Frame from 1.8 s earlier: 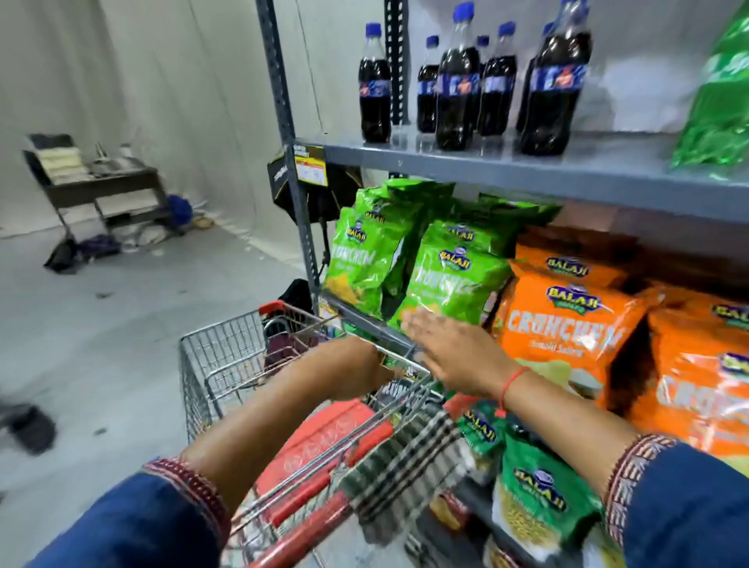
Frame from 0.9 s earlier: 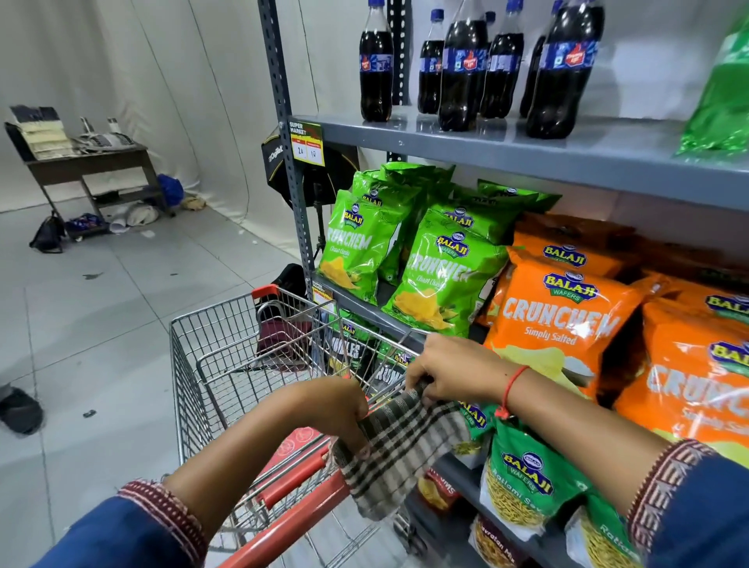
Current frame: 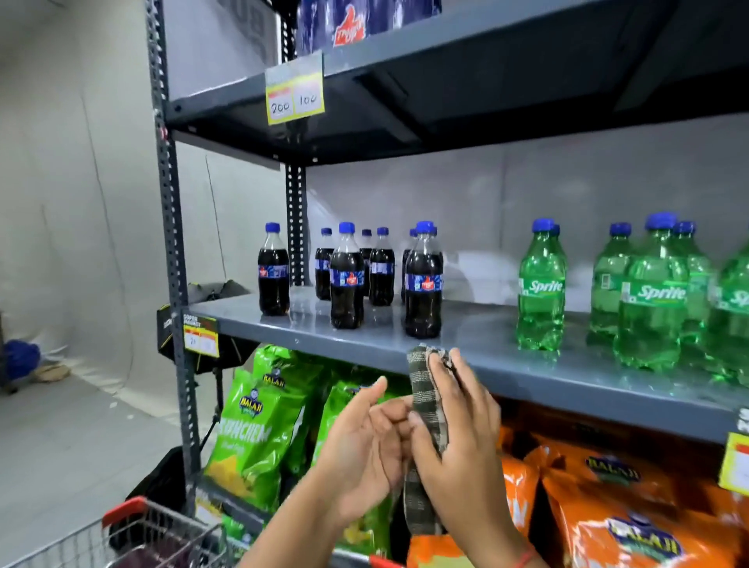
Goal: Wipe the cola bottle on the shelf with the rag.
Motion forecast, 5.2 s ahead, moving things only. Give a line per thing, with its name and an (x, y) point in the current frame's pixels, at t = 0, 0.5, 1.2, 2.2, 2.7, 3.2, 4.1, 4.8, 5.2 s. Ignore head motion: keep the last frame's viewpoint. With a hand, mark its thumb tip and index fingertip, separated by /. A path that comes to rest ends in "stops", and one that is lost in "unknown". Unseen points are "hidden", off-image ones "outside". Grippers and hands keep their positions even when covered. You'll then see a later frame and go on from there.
checkered cloth rag: (426, 433) (365, 303) (355, 323) (344, 305) (339, 298) (340, 290) (335, 297) (338, 283) (333, 287)
left hand: (392, 379)/(423, 415) (347, 199)/(347, 209) (356, 218)/(361, 224) stops
right hand: (410, 416)/(434, 351) (355, 324)/(350, 266) (339, 310)/(326, 268) (332, 285)/(337, 241) (336, 287)/(334, 282) (340, 295)/(318, 263) (353, 293)/(319, 273) (345, 282)/(332, 246) (330, 311)/(327, 257)

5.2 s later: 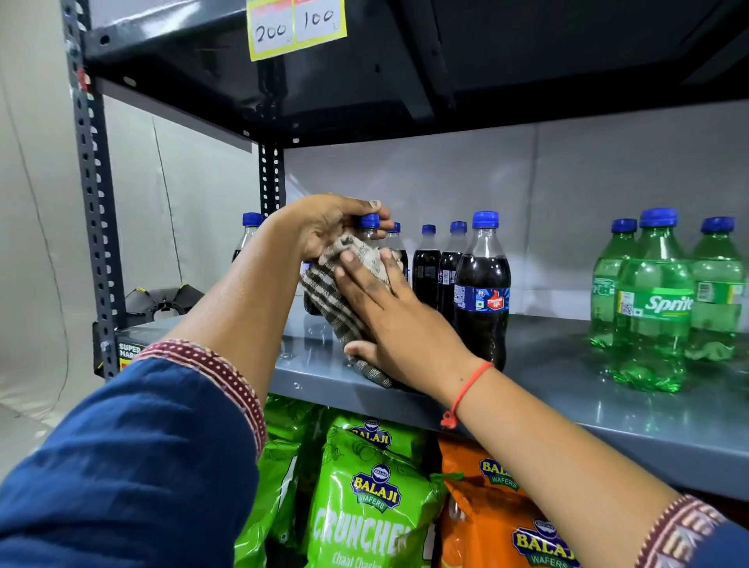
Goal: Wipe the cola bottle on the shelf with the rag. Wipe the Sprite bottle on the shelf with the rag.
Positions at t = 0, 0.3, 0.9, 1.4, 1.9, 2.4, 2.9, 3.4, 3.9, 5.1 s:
checkered cloth rag: (357, 307) (360, 321) (468, 324) (476, 298) (470, 328) (468, 321) (463, 322) (473, 320) (580, 361) (636, 329)
left hand: (380, 210)/(390, 221) (377, 209)/(388, 218) (507, 178)/(506, 179) (505, 212)/(513, 218) (503, 209)/(513, 216) (505, 209)/(515, 219) (506, 210)/(514, 218) (502, 211)/(512, 221) (539, 134)/(534, 145) (687, 207)/(682, 217)
right hand: (346, 340)/(341, 262) (392, 341)/(337, 306) (505, 361)/(444, 308) (479, 320)/(460, 270) (480, 342)/(453, 309) (474, 339)/(460, 281) (468, 334)/(450, 279) (497, 337)/(458, 282) (653, 391)/(562, 345) (670, 332)/(616, 277)

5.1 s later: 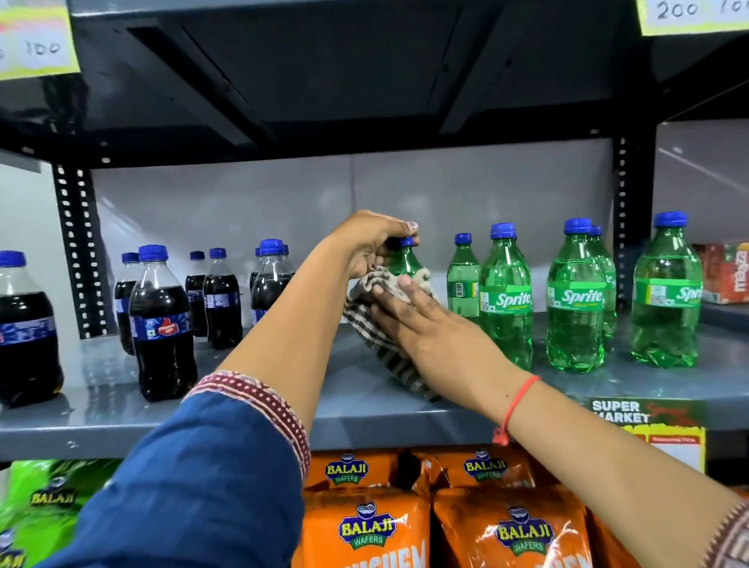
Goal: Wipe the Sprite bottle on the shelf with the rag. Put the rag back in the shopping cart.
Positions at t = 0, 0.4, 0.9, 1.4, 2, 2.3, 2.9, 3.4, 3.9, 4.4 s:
checkered cloth rag: (392, 328) (397, 309) (402, 357) (429, 405) outside outside outside hidden hidden hidden
left hand: (419, 230)/(420, 237) (422, 232)/(423, 239) (420, 225)/(422, 230) (396, 364)/(410, 327) (370, 524)/(371, 524) outside outside outside unknown
right hand: (415, 327)/(374, 288) (420, 318)/(384, 274) (447, 358)/(387, 345) (442, 407)/(414, 358) (463, 503)/(471, 484) outside outside outside outside outside

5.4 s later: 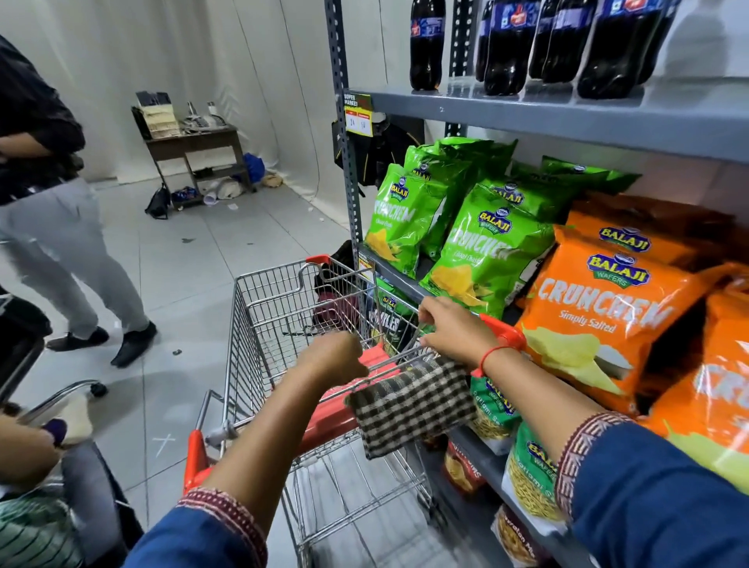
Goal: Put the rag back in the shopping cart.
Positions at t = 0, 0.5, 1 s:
left hand: (378, 366)/(361, 368) (380, 400)/(372, 393) (382, 400)/(372, 388)
right hand: (418, 343)/(418, 333) (437, 394)/(424, 363) (449, 387)/(432, 365)

